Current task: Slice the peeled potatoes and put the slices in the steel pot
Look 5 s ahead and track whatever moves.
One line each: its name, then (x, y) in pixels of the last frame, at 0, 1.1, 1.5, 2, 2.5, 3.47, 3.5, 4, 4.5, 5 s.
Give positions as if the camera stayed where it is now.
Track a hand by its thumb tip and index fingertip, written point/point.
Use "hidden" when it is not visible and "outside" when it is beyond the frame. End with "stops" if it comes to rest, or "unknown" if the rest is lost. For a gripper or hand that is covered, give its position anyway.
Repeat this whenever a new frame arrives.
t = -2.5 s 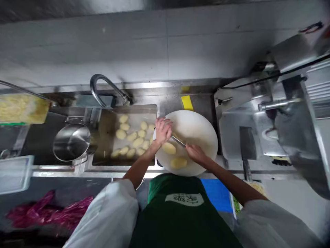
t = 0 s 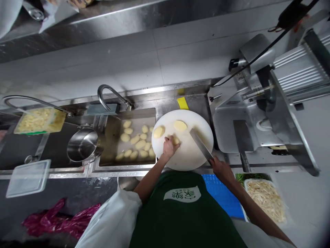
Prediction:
steel cleaver: (202, 145) (186, 149) (200, 149) (190, 152) (185, 154) (189, 131) (189, 130) (185, 127) (201, 130) (194, 132)
peeled potato half: (175, 141) (179, 149) (180, 146) (182, 150) stops
left hand: (179, 144)/(173, 138) (180, 147)/(182, 146) (176, 147)/(180, 143) (179, 154)/(178, 151) (179, 155)/(178, 154) (175, 142)/(177, 141) (175, 139)/(177, 139) (180, 130)/(181, 128) (176, 130)/(183, 123) (186, 136)/(183, 129)
right hand: (211, 161)/(212, 163) (199, 162)/(199, 162) (212, 165)/(212, 165) (202, 170)/(203, 171) (197, 170)/(199, 171) (203, 146)/(205, 146) (203, 143)/(206, 142) (199, 136)/(201, 136) (210, 143)/(213, 144) (203, 145)/(205, 146)

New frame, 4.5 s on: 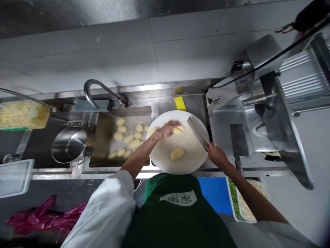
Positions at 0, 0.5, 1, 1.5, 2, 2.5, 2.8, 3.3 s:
steel cleaver: (198, 134) (191, 135) (181, 128) (172, 128) (203, 136) (193, 151) (184, 156) (162, 172)
peeled potato half: (177, 154) (177, 154) (177, 154) (177, 154) (177, 154) (180, 153) (181, 155) (163, 168)
peeled potato half: (178, 130) (180, 132) (178, 133) (178, 131) (181, 135) (176, 146) (176, 149) (160, 160)
left hand: (173, 132)/(180, 125) (182, 139)/(179, 132) (174, 136)/(173, 133) (174, 137)/(173, 134) (184, 142)/(187, 134) (185, 160)/(182, 145) (187, 157)/(182, 147) (165, 173)/(163, 162)
right hand: (207, 148)/(209, 148) (199, 150)/(201, 150) (190, 143)/(192, 142) (183, 142)/(183, 142) (207, 147)/(211, 149) (196, 165)/(200, 170) (185, 172)/(188, 175) (157, 189)/(163, 189)

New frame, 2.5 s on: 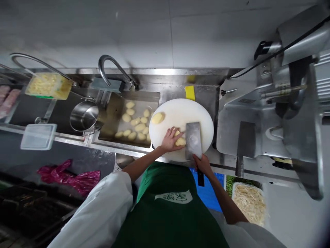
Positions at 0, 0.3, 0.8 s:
steel cleaver: (194, 141) (183, 144) (159, 155)
peeled potato half: (180, 142) (181, 143) (161, 152)
peeled potato half: (178, 134) (177, 137) (152, 147)
left hand: (184, 148)/(183, 133) (186, 146)/(183, 135) (161, 156)/(161, 145)
right hand: (193, 155)/(197, 160) (181, 159)/(184, 163) (152, 168)/(157, 170)

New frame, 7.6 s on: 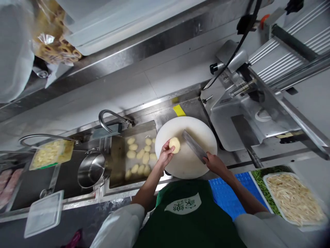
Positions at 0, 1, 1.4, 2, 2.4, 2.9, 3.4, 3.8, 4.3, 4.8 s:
steel cleaver: (195, 147) (192, 147) (185, 152) (187, 152) (188, 153) (185, 152) (186, 157) (175, 149) (188, 147) (189, 156)
thick peeled potato piece: (175, 145) (174, 152) (172, 154) (175, 150) (175, 150) (174, 151) (175, 153) (174, 154) (175, 149) (183, 151)
left hand: (175, 147)/(174, 140) (176, 158)/(175, 154) (172, 157)/(172, 150) (178, 151)/(177, 146) (178, 152)/(175, 145) (174, 153)/(173, 150) (175, 153)/(177, 151) (175, 153)/(177, 151) (180, 150)/(180, 147) (188, 151)/(189, 147)
right hand: (204, 157)/(205, 158) (202, 160)/(204, 161) (196, 164)/(198, 165) (199, 166)/(200, 166) (198, 166)/(200, 167) (197, 167)/(198, 168) (202, 173)/(204, 172) (187, 160)/(188, 161) (199, 160)/(201, 161) (202, 166)/(200, 163)

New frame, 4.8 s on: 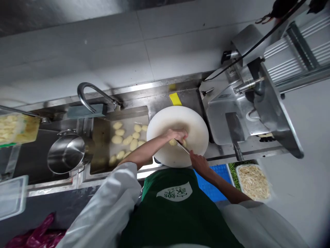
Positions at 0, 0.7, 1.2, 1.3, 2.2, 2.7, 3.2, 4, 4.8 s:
steel cleaver: (182, 146) (181, 144) (182, 145) (181, 144) (180, 144) (179, 144) (176, 144) (175, 144) (178, 148)
left hand: (181, 141)/(183, 138) (170, 130)/(171, 130) (173, 139)/(175, 138) (173, 139)/(175, 138) (172, 140)/(173, 138) (171, 141)/(173, 139) (171, 142)/(173, 140) (170, 143)/(172, 141) (169, 144)/(172, 142)
right hand: (194, 157)/(191, 153) (193, 161)/(192, 159) (195, 162)/(194, 162) (194, 162)/(194, 162) (191, 159)/(192, 160) (189, 158)/(189, 159) (186, 158)/(188, 158) (186, 159)/(187, 160) (187, 162)/(189, 163)

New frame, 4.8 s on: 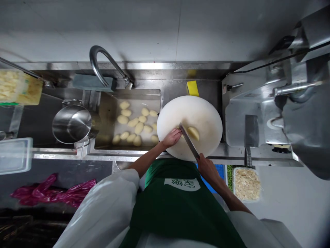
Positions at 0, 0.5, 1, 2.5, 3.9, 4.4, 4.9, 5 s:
steel cleaver: (189, 142) (189, 142) (188, 142) (188, 144) (179, 149) (189, 140) (186, 143) (186, 143)
thick peeled potato piece: (190, 134) (190, 134) (190, 134) (187, 134) (190, 134) (184, 132) (183, 135) (183, 134)
left hand: (181, 137)/(184, 135) (180, 136)/(183, 134) (180, 136)/(183, 134) (178, 139)/(179, 134) (198, 133)/(201, 132) (174, 133)/(178, 131) (178, 138)/(180, 137) (178, 138)/(180, 137)

